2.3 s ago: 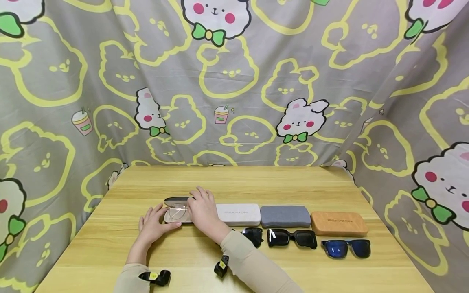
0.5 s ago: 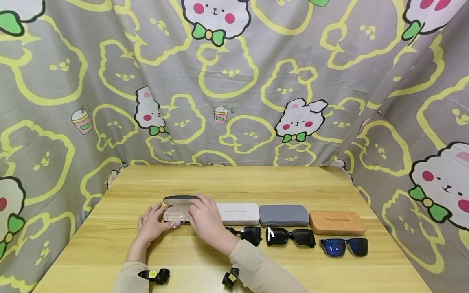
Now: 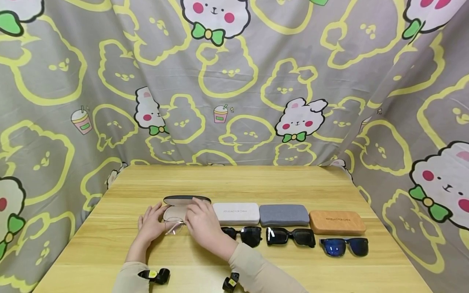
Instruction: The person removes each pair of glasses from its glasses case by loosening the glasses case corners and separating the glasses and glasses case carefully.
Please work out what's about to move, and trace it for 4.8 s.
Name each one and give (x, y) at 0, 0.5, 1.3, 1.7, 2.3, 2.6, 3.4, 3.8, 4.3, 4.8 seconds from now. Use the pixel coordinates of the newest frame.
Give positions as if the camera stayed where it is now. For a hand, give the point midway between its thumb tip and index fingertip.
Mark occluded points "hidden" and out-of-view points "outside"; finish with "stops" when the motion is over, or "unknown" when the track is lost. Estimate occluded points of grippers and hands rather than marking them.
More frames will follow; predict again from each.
gold wire-frame glasses: (182, 226) (182, 231) (182, 236) (183, 238) (183, 238) (184, 238) (187, 238) stops
right hand: (186, 222) (186, 227) (186, 231) (187, 232) (188, 232) (188, 232) (190, 229) (192, 221) (194, 211) (195, 205)

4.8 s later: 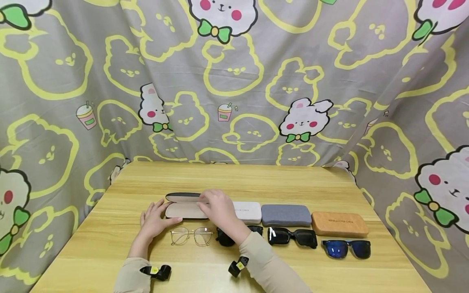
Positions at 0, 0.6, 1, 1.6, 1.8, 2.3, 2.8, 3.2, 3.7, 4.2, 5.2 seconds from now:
right hand: (197, 203) (195, 195) (194, 191) (194, 193) (194, 193) (194, 195) (192, 197) (191, 198) (190, 199) (190, 201) (189, 206)

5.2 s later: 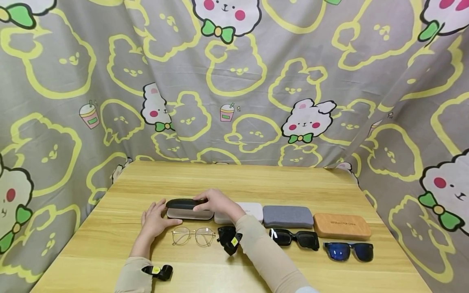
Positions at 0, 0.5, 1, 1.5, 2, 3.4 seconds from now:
right hand: (191, 206) (191, 210) (191, 212) (192, 214) (192, 214) (213, 196)

